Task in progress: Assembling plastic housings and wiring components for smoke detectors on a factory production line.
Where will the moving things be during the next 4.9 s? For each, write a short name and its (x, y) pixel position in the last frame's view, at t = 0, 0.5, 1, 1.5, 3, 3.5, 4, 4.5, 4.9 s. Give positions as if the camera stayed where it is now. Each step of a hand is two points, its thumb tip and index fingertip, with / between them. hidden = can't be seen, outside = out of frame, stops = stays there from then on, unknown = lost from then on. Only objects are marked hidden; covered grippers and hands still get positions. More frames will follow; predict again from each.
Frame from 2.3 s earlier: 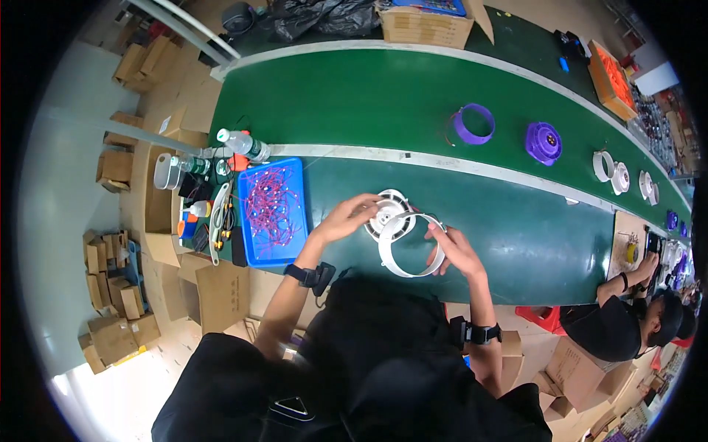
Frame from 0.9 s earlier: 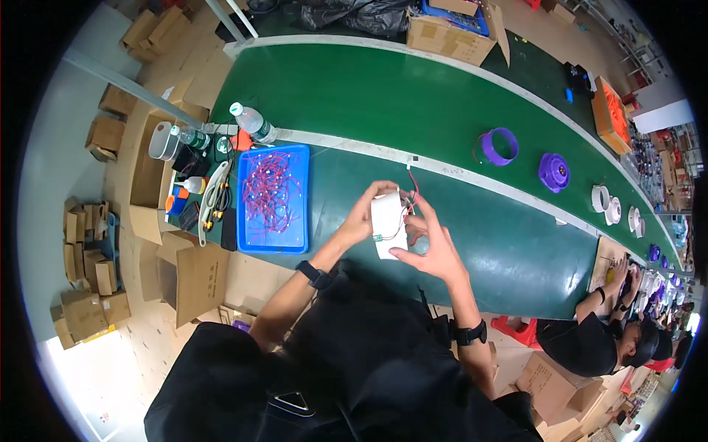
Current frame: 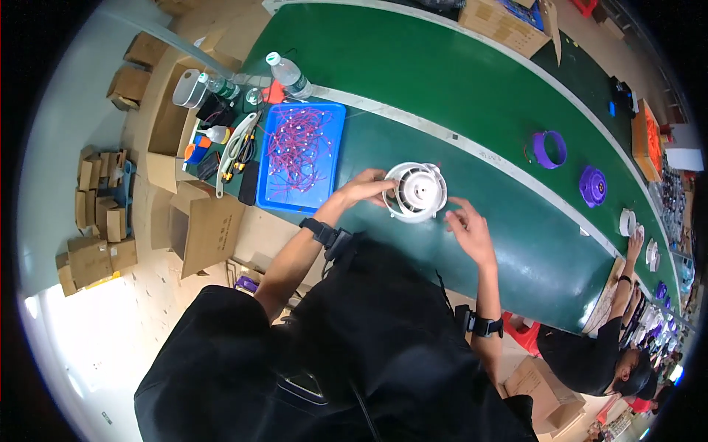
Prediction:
white plastic ring with wire: (415, 190) (390, 89) (470, 95) stops
white vented housing base: (418, 192) (418, 192) (460, 147) (557, 143) stops
left hand: (399, 184)/(397, 185) (381, 108)/(382, 112) (377, 169)/(384, 162) (371, 166)/(378, 162) (376, 216)/(374, 216) (366, 216)/(366, 208) (355, 233)/(355, 228) (328, 326)/(327, 320) (322, 322)/(321, 316)
right hand: (450, 213)/(452, 202) (436, 207)/(439, 201) (463, 168)/(472, 163) (477, 167)/(475, 163) (415, 303)/(413, 298) (399, 317)/(404, 310) (325, 339)/(327, 334) (271, 353)/(271, 352) (322, 340)/(324, 338)

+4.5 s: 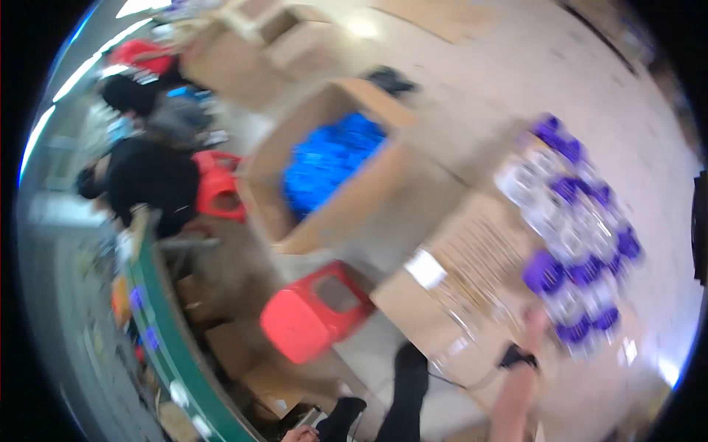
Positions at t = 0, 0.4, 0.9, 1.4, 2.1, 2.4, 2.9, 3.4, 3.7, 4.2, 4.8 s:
purple plastic ring with wire: (548, 274) (548, 274) (516, 273) (330, 383) outside (217, 435) (179, 414) (172, 430) outside outside outside
purple vented housing base: (539, 273) (539, 273) (511, 279) (325, 382) (241, 440) (228, 424) (228, 419) (218, 427) stops
left hand: (316, 432)/(320, 430) outside/(316, 441) (332, 440)/(333, 434) (317, 423)/(319, 416) outside/(252, 441) (228, 434)/(241, 428) (235, 433)/(241, 433) (180, 436)/(180, 431) outside outside outside
right hand: (545, 312)/(546, 309) (461, 292)/(461, 287) (437, 305)/(436, 302) (339, 355)/(342, 355) (235, 420)/(235, 415) (223, 410)/(225, 404) (188, 398)/(187, 394) (179, 415)/(175, 413) (172, 433)/(175, 430) (185, 441)/(190, 438) (189, 433)/(190, 432)

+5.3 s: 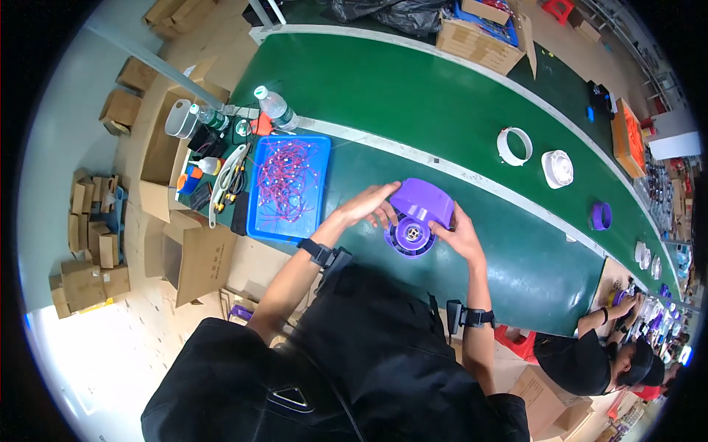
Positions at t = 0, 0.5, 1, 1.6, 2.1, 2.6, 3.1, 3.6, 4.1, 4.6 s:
purple plastic ring with wire: (423, 202) (426, 211) (442, 202) (443, 150) (337, 104) (356, 97) (386, 105) stops
purple vented housing base: (412, 233) (412, 233) (412, 233) (412, 233) (404, 228) (413, 201) (445, 104) stops
left hand: (397, 180)/(398, 197) (400, 193)/(405, 190) (404, 193)/(390, 214) (374, 218)/(377, 217) (359, 185)/(358, 178) (364, 133)/(357, 109) (358, 199)/(360, 187) (361, 229)/(365, 222) (365, 217)/(372, 211) (376, 198)/(382, 189)
right hand: (430, 223)/(440, 208) (446, 225)/(451, 203) (471, 202)/(450, 228) (442, 186)/(449, 162) (426, 230)/(422, 213) (435, 206)/(431, 192) (432, 197)/(429, 198) (447, 302)/(443, 299) (346, 372)/(349, 368) (272, 366)/(274, 361)

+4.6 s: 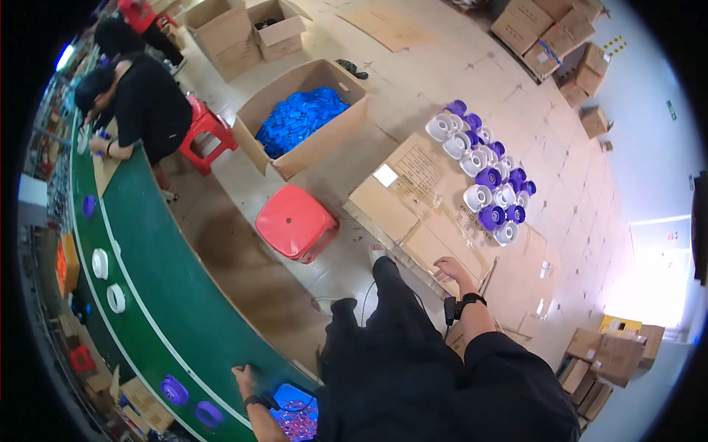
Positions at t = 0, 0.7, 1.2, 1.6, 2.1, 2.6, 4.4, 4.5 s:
white plastic ring with wire: (480, 197) (480, 197) (473, 196) (376, 243) (226, 303) (216, 360) (184, 394) (184, 394)
white vented housing base: (473, 199) (473, 199) (465, 199) (364, 255) (234, 302) (226, 350) (223, 345) (223, 345)
left hand: (243, 367)/(237, 368) (356, 298)/(357, 299) (353, 322)/(355, 325) (352, 311)/(350, 309) (285, 360)/(281, 356) (254, 377)/(250, 374) (198, 386)/(189, 399) (196, 388)/(193, 399)
right hand: (432, 262)/(428, 262) (479, 210)/(467, 222) (465, 214)/(463, 215) (387, 240)/(383, 238) (235, 287)/(237, 281) (211, 339)/(206, 333) (179, 365)/(184, 368) (180, 364)/(184, 368)

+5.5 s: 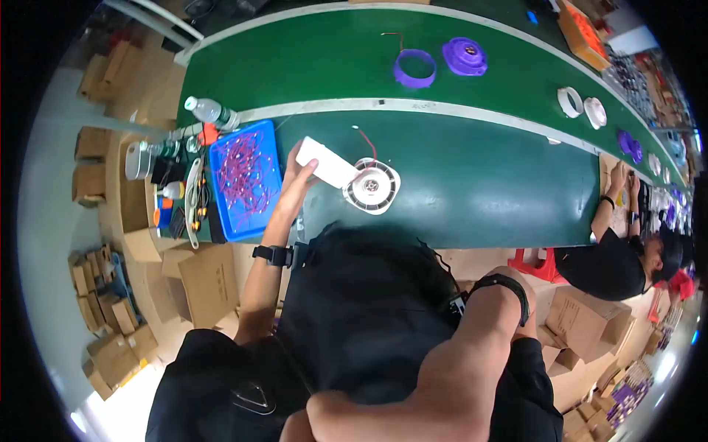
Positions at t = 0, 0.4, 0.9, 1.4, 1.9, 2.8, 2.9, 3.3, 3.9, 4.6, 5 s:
white plastic ring with wire: (326, 162) (328, 173) (328, 159) (328, 143) (306, 115) (302, 64) stops
white vented housing base: (372, 186) (372, 186) (372, 186) (372, 186) (372, 186) (359, 128) (364, 96) (422, 62) stops
left hand: (307, 161)/(299, 145) (319, 170)/(302, 150) (332, 165)/(299, 138) (352, 171)/(303, 119) (302, 102)/(291, 110) (283, 103)/(280, 107) (302, 125)/(303, 125) (324, 178)/(325, 187) (335, 198)/(324, 208) (344, 190)/(335, 200) (337, 177)/(320, 178)
right hand: outside outside outside (386, 144)/(387, 139) (399, 180)/(398, 177) (380, 129)/(383, 116) (378, 101)/(387, 93) (389, 147)/(391, 160) (420, 186)/(421, 208) (435, 273)/(428, 281) (361, 363)/(353, 360)

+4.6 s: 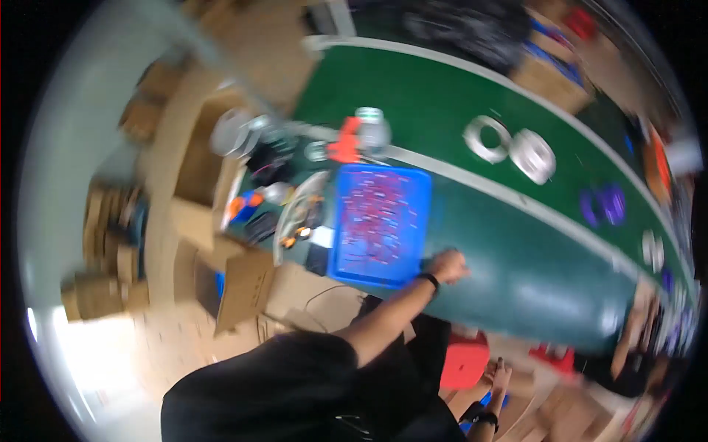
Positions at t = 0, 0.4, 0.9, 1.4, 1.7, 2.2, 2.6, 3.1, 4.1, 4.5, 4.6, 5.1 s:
purple plastic ring with wire: hidden (303, 425) (303, 425) (297, 418) (299, 422) (361, 439) (485, 413) (535, 288) (561, 275) (557, 275) (554, 279) (548, 291)
purple vented housing base: hidden (305, 419) (305, 419) (301, 413) (304, 417) (365, 431) (485, 414) (536, 300) (594, 316) stops
left hand: (469, 272)/(457, 278) (462, 255)/(448, 252) (430, 309)/(426, 304) (421, 343)/(417, 338) (407, 349)/(404, 343) (411, 384)/(411, 377) (474, 362)/(476, 358) (471, 280)/(475, 281) (554, 260)/(546, 237) (548, 289)/(554, 242) (542, 297)/(560, 254) (535, 276)/(535, 256)
right hand: (502, 358)/(491, 363) (396, 418)/(389, 414) (299, 400)/(296, 396) (296, 404)/(291, 404) (298, 407)/(293, 407) (346, 421)/(348, 423) (458, 406)/(464, 406) (511, 307)/(516, 306) (550, 289)/(540, 292) (549, 287)/(542, 278) (550, 280)/(542, 270) (541, 310)/(534, 305)

